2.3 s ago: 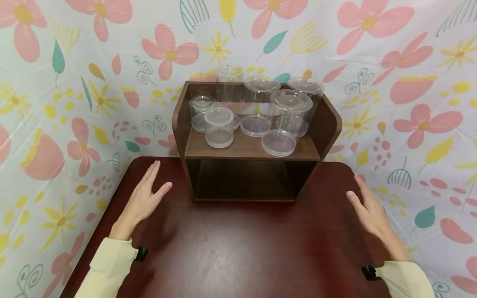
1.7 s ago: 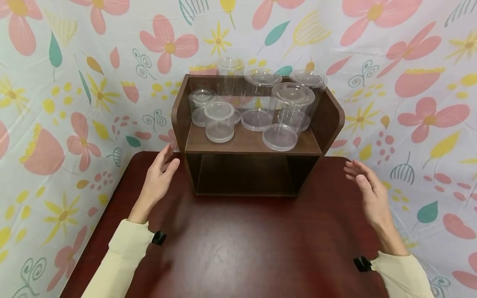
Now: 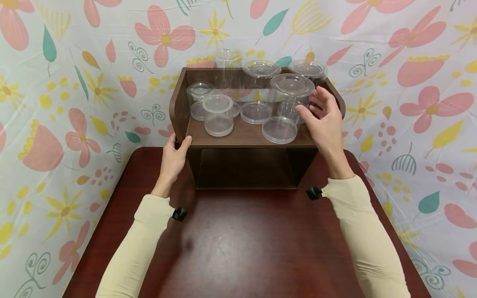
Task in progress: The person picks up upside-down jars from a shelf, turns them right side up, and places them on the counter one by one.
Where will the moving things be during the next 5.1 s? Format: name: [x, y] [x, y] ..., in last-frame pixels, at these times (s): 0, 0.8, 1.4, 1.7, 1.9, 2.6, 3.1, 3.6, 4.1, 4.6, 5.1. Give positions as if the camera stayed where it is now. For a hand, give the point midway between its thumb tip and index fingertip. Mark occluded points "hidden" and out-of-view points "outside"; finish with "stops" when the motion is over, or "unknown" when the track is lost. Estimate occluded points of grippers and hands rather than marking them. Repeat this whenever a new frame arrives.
large clear plastic jar: [285, 109] [285, 109] [285, 109] [286, 109] [290, 109] [317, 119] [325, 137] [315, 160] [304, 170] [289, 177] [277, 183]
right hand: [315, 96] [304, 85] [300, 85] [304, 86] [311, 85] [353, 94] [366, 118] [355, 142] [339, 154] [323, 162] [309, 170]

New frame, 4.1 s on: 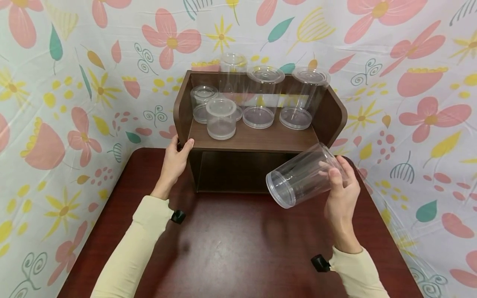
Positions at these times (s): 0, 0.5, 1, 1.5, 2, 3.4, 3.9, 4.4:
large clear plastic jar: [306, 175] [289, 182] [277, 188] [271, 191] [269, 191] [260, 194] [258, 194] [251, 193]
left hand: [198, 137] [198, 137] [198, 137] [197, 138] [188, 158] [244, 203] [247, 204] [243, 200]
right hand: [341, 161] [324, 168] [310, 176] [303, 178] [300, 180] [291, 184] [289, 185] [294, 180]

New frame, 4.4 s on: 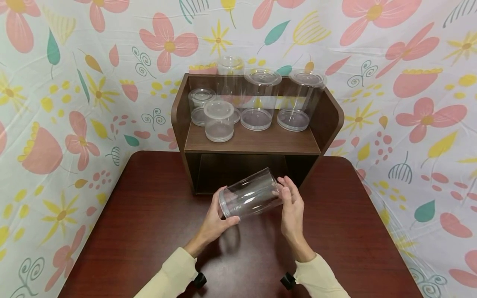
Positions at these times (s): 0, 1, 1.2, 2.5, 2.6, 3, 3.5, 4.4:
large clear plastic jar: [250, 195] [226, 184] [222, 181] [236, 195] [238, 197] [242, 198] [244, 199] [248, 198]
left hand: [241, 202] [216, 179] [213, 175] [242, 179] [245, 182] [250, 187] [254, 189] [259, 190]
right hand: [292, 181] [329, 143] stops

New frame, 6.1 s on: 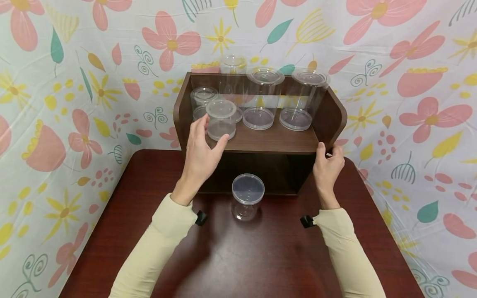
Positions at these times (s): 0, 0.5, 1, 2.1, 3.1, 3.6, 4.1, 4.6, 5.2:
small frosted plastic jar: [221, 120] [221, 120] [221, 120] [223, 123] [218, 132] [217, 145] [217, 163] [220, 175] [230, 178]
left hand: [225, 125] [223, 109] [228, 107] [229, 110] [221, 118] [217, 131] [218, 150] [221, 163] [231, 165]

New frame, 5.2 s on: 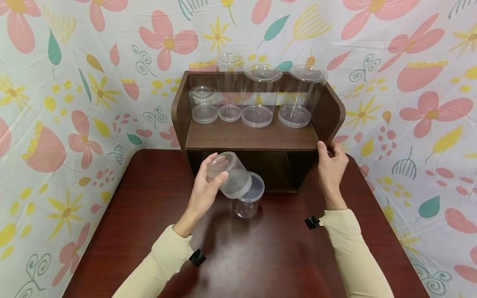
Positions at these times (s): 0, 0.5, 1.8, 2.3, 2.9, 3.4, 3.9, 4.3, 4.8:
small frosted plastic jar: [230, 175] [238, 176] [256, 178] [261, 181] [264, 183] [271, 182] [288, 177] [301, 173] [309, 168]
left hand: [230, 163] [238, 164] [251, 167] [257, 171] [259, 173] [250, 170] [225, 164] [205, 159] [184, 145]
right hand: [328, 142] [330, 146] [285, 182] [277, 186] [277, 187] [285, 185] [303, 181] [317, 173] [330, 166]

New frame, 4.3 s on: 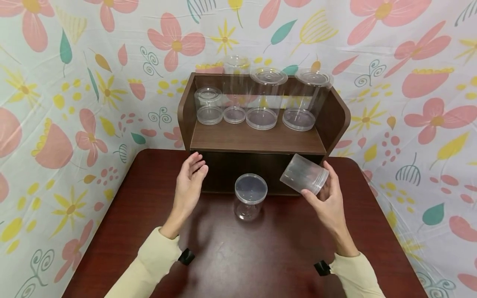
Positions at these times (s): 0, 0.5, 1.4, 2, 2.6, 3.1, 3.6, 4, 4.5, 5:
small frosted plastic jar: [304, 176] [313, 172] [307, 172] [295, 184] [283, 196] [276, 202] [274, 204] stops
left hand: [209, 160] [189, 145] [200, 132] stops
right hand: [321, 177] [334, 170] [321, 168] [305, 180] [290, 192] [284, 198] [281, 200] [279, 201] [279, 202] [289, 192]

